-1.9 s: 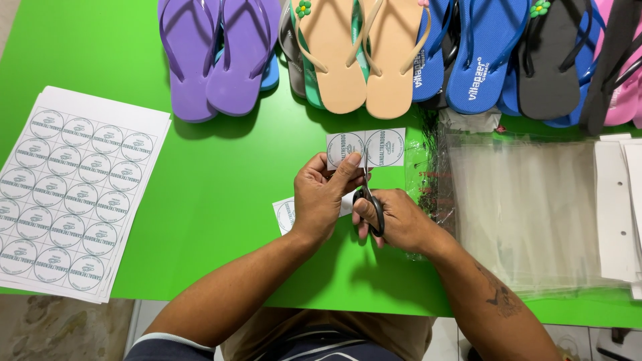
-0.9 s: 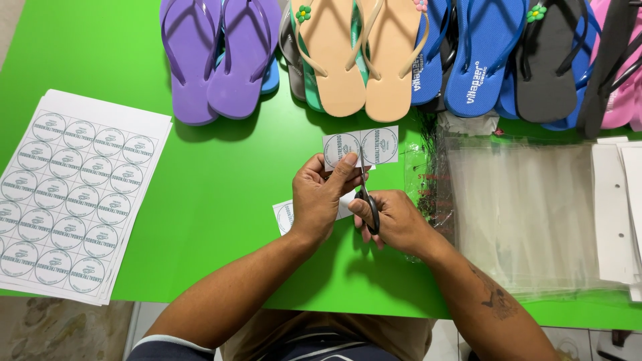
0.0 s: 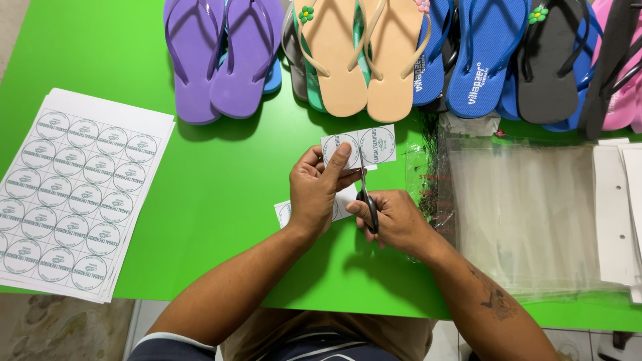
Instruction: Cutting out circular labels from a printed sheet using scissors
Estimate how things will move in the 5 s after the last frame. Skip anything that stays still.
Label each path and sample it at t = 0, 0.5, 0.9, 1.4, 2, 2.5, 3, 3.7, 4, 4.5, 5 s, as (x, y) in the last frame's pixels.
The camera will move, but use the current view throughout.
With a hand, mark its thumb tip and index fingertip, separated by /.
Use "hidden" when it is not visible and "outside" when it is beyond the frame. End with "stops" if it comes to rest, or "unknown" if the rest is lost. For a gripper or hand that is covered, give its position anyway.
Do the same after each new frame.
short paper strip of round labels: (359, 147) (364, 151) (363, 150) (362, 150) (365, 156) (363, 155) (361, 156) (366, 160) stops
left hand: (350, 143)/(346, 152) (355, 148)/(348, 156) (353, 148)/(348, 156) (353, 148)/(348, 154) (358, 149)/(352, 156) (357, 150)/(351, 156) (357, 148)/(350, 158) (359, 152)/(352, 161) stops

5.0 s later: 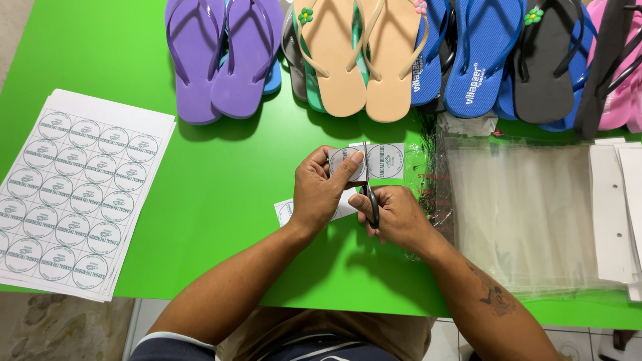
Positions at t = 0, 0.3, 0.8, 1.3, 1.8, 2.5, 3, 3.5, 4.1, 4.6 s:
black-handled scissors: (369, 193) (369, 193) (365, 197) (431, 173) (447, 167) (427, 169) (424, 169) (420, 170) stops
short paper strip of round labels: (366, 162) (365, 162) (359, 160) (348, 149) (347, 157) (364, 173) (373, 174) (368, 172) (308, 158) (298, 157)
left hand: (358, 154)/(351, 161) (358, 154)/(352, 161) (359, 153)/(348, 150) (347, 144)/(335, 136) (334, 148)/(348, 138) (358, 168)/(363, 158) (369, 165)/(360, 143) (365, 161)/(356, 143) (303, 144)/(308, 126) (302, 135)/(298, 118)
right hand: (350, 195)/(362, 223) (349, 195)/(362, 223) (346, 200)/(362, 227) (388, 164)/(406, 155) (403, 155)/(430, 144) (374, 164)/(409, 148) (383, 162)/(413, 151) (379, 165)/(408, 151) (376, 168)/(404, 152) (375, 168)/(403, 152)

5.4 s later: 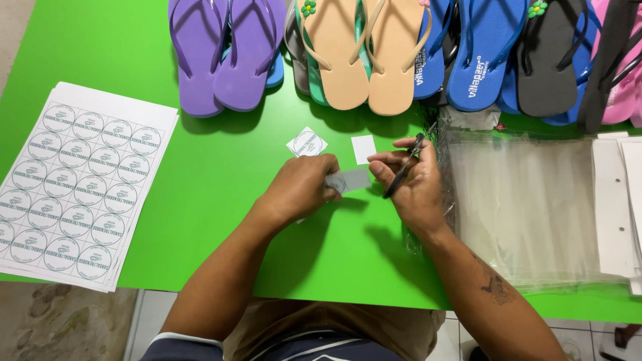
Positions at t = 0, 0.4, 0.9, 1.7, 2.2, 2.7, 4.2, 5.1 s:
black-handled scissors: (408, 162) (440, 150) (440, 149) (428, 156) (374, 189) (374, 187) stops
longer paper strip of round labels: (344, 182) (373, 142) (371, 141) (356, 138) (338, 129) (346, 137) stops
left hand: (333, 199)/(332, 177) (356, 141)/(341, 126) (366, 144)/(357, 149) (364, 143)/(361, 150) (349, 132)/(345, 128) (357, 142)/(358, 139) (356, 141)/(357, 139) (356, 136)/(359, 135)
right hand: (370, 165)/(395, 144) (406, 142)/(437, 137) (406, 142)/(435, 138) (404, 148)/(410, 142) (365, 184)/(359, 216) (361, 183)/(361, 214) (357, 184)/(363, 216) (355, 188)/(367, 218)

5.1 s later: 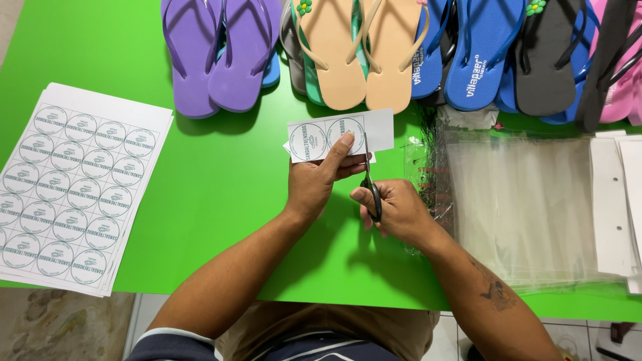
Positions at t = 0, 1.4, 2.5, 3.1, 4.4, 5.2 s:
black-handled scissors: (369, 183) (373, 183) (376, 184) (377, 184) (376, 185) (442, 161)
longer paper strip of round labels: (339, 135) (343, 143) (346, 146) (346, 148) (339, 150) (343, 140)
blank white paper offcut: hidden hidden (390, 142) (392, 144) (374, 167) (374, 167)
left hand: (354, 137)/(356, 135) (363, 144)/(356, 139) (366, 149)/(357, 136) (367, 150)/(358, 137) (363, 152)/(354, 147) (369, 143)/(356, 155)
right hand: (353, 189)/(365, 219) (353, 185)/(363, 216) (358, 182)/(364, 212) (359, 181)/(365, 211) (357, 174)/(366, 212) (401, 149)/(408, 142)

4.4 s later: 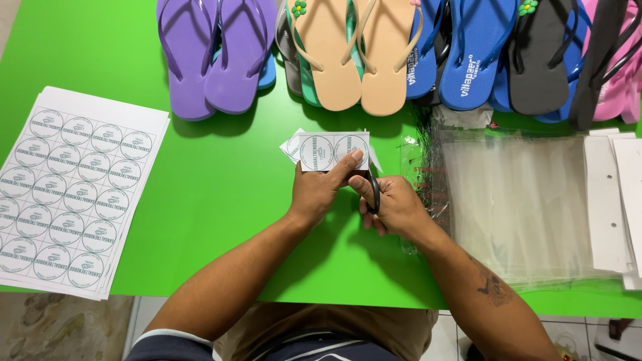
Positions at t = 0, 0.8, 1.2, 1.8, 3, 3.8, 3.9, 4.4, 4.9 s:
black-handled scissors: (372, 186) (436, 161) (439, 157) (377, 176) (366, 192) (366, 190) stops
longer paper strip of round labels: (335, 150) (338, 141) (365, 152) (339, 121) (358, 138) stops
left hand: (359, 152)/(350, 148) (364, 144)/(351, 155) (355, 145)/(350, 154) (328, 126)/(327, 137) (345, 139)/(343, 149) (344, 139)/(342, 149) stops
right hand: (353, 175)/(363, 212) (396, 150)/(403, 142) (389, 150)/(414, 139) (374, 175)/(354, 201) (352, 190)/(358, 222) stops

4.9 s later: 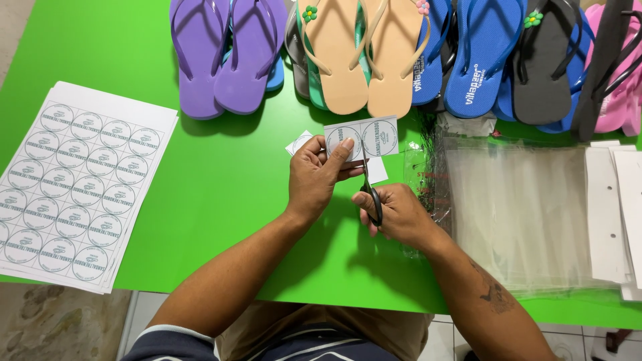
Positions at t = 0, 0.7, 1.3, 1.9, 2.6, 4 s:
longer paper strip of round labels: (361, 138) (362, 144) (364, 148) (363, 147) (368, 157) (366, 155)

